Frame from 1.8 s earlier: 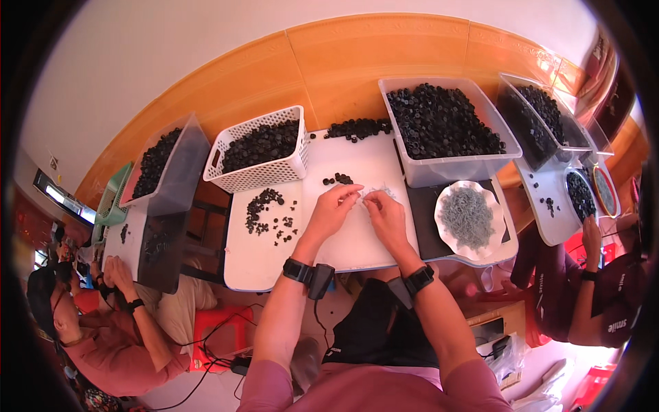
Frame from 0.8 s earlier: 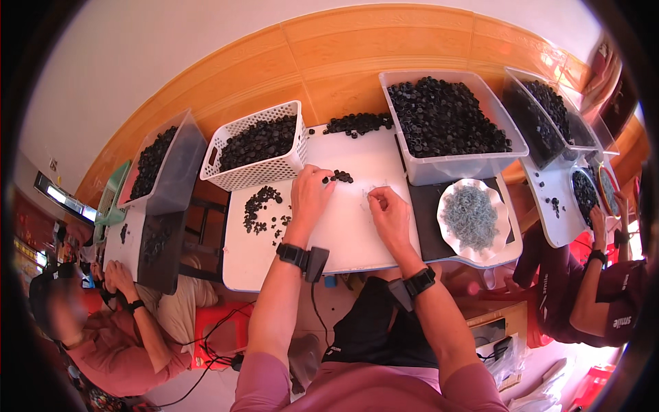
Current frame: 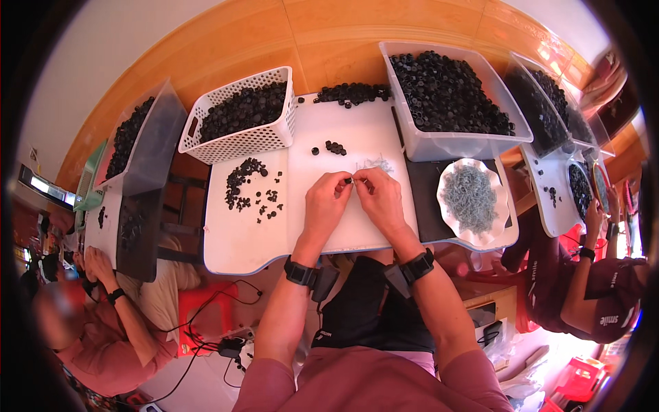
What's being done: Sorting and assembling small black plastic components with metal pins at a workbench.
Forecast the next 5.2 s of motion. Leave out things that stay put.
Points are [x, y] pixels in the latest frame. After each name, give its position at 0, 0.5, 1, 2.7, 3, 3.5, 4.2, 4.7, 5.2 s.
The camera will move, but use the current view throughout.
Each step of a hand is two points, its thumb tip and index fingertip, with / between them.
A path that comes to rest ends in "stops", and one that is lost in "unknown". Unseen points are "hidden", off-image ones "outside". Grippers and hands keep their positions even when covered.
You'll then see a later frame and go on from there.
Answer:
small black plastic cap: [315, 150] [315, 150] [315, 150] [347, 179] stops

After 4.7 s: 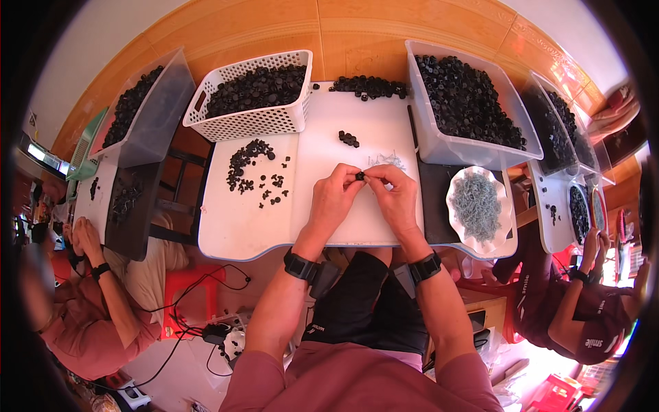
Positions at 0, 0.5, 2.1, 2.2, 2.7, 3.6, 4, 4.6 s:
small black plastic cap: [359, 176] [357, 176] [339, 163] hidden hidden hidden hidden hidden
small black plastic cap: [360, 176] [357, 175] [340, 163] hidden hidden hidden hidden hidden
left hand: [362, 181]/[355, 171] [361, 181]/[354, 172] [343, 165]/[341, 158] [311, 133]/[308, 125] [331, 138]/[330, 126] [367, 185]/[377, 166] stops
right hand: [370, 176]/[368, 172] [367, 179]/[365, 174] [366, 179]/[368, 176] [370, 175]/[371, 171] [371, 172]/[371, 168] [454, 114]/[451, 96] [422, 125]/[415, 97] [427, 143]/[418, 123]

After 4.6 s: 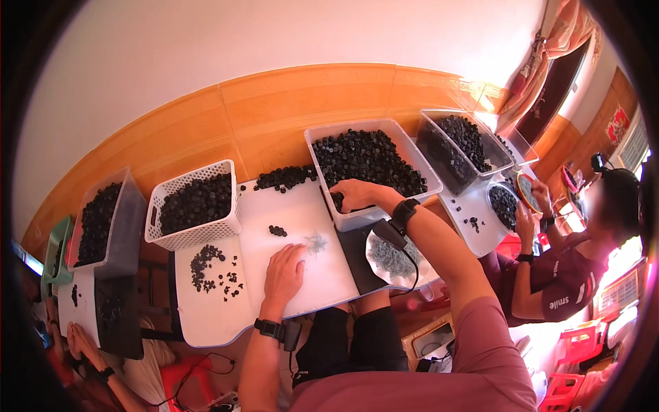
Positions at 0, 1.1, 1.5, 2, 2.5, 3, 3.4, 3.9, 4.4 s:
handful of black plastic caps: [338, 199] [318, 150] [264, 237] [271, 254] [270, 260] [275, 264] [279, 260] [274, 261] [274, 261]
left hand: [300, 264]/[301, 249] [292, 255]/[256, 232] [296, 265]/[256, 237] [288, 266]/[257, 238] [284, 258]/[253, 237] [282, 267]/[274, 249] [280, 267]/[275, 251] [271, 266]/[268, 254] [281, 265]/[271, 251]
right hand: [339, 213]/[328, 198] [325, 165]/[327, 162] [266, 241]/[268, 235] [270, 253]/[268, 248] [287, 245]/[280, 246] [290, 241]/[285, 235] [307, 249]/[306, 243] [299, 238]/[298, 234] [359, 202]/[366, 192]

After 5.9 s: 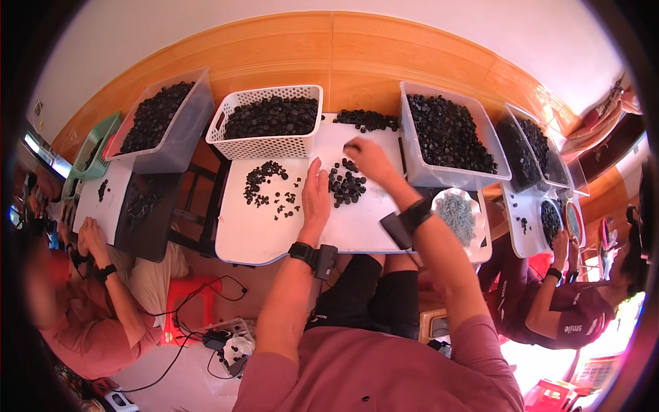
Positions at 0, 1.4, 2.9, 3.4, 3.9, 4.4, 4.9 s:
handful of black plastic caps: [346, 187] [339, 189] [332, 183] stops
left hand: [313, 174]/[308, 163] [324, 179]/[324, 164] [336, 204]/[334, 204] [336, 208]/[334, 200] [336, 210]/[331, 203] [340, 212]/[336, 204] [345, 215]/[342, 206]
right hand: [336, 152]/[336, 149] [351, 156]/[340, 151] [349, 202]/[350, 195] [344, 211]/[341, 205] [368, 200]/[368, 192] [368, 201]/[374, 198] [373, 201]/[376, 201]

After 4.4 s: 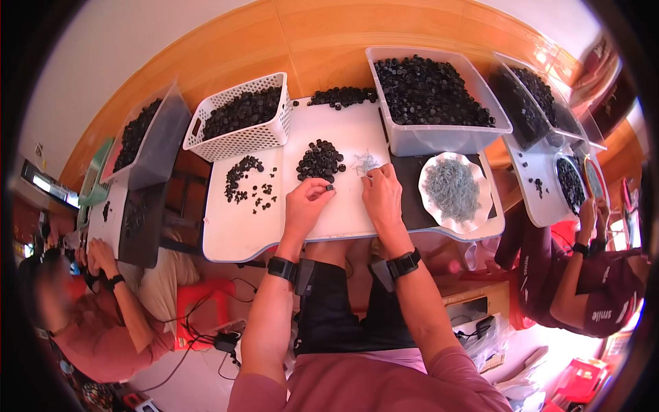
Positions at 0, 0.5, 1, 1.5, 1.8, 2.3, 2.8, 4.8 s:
small black plastic cap: [329, 187] [335, 190] [338, 192] [337, 191] [336, 192] [334, 193] [334, 191] [345, 175]
thin metal pin: hidden hidden [364, 176] [339, 187] [339, 190] [338, 189] [337, 189] hidden
left hand: [332, 192]/[328, 185] [337, 195]/[334, 186] [339, 198]/[335, 189] [339, 196]/[335, 187] [339, 195]/[334, 187] [340, 195]/[334, 188] [337, 196]/[332, 187] [312, 185]/[306, 176]
right hand: [364, 178]/[370, 174] [370, 178]/[373, 177] [368, 176]/[367, 175] [343, 188]/[341, 184] [340, 190]/[340, 185] [339, 191]/[340, 190] [339, 190]/[337, 185] [347, 180]/[347, 172]

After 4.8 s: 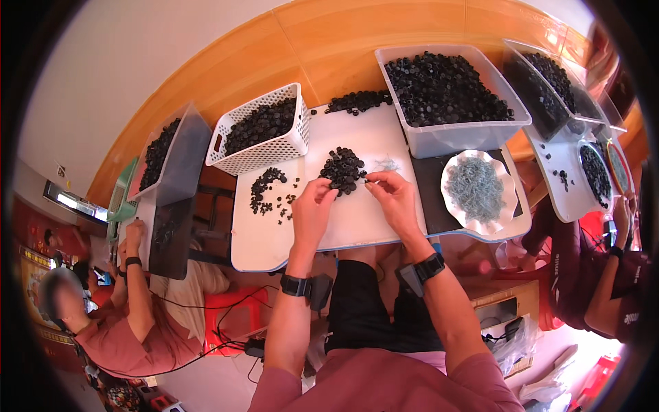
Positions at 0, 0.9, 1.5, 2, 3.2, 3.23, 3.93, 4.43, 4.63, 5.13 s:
small black plastic cap: [366, 180] [357, 190] [357, 190] [359, 192] [362, 192] [362, 192] [357, 193] [357, 190] stops
small black plastic cap: [333, 185] [355, 192] [355, 191] [357, 192] [361, 194] [361, 194] [357, 193] [357, 190] stops
left hand: [333, 192]/[327, 184] [355, 197]/[352, 186] [357, 196]/[353, 187] [359, 198]/[355, 187] [365, 199]/[356, 188] [364, 198]/[356, 188] [361, 199]/[355, 190] [359, 195]/[357, 187] stops
right hand: [368, 185]/[367, 177] [364, 192]/[360, 182] [364, 191]/[362, 185] [367, 193]/[364, 187] [368, 192]/[367, 188] [368, 192]/[367, 188] [365, 194]/[361, 190] [365, 193]/[362, 185] [374, 184]/[374, 180] [384, 177]/[387, 174]

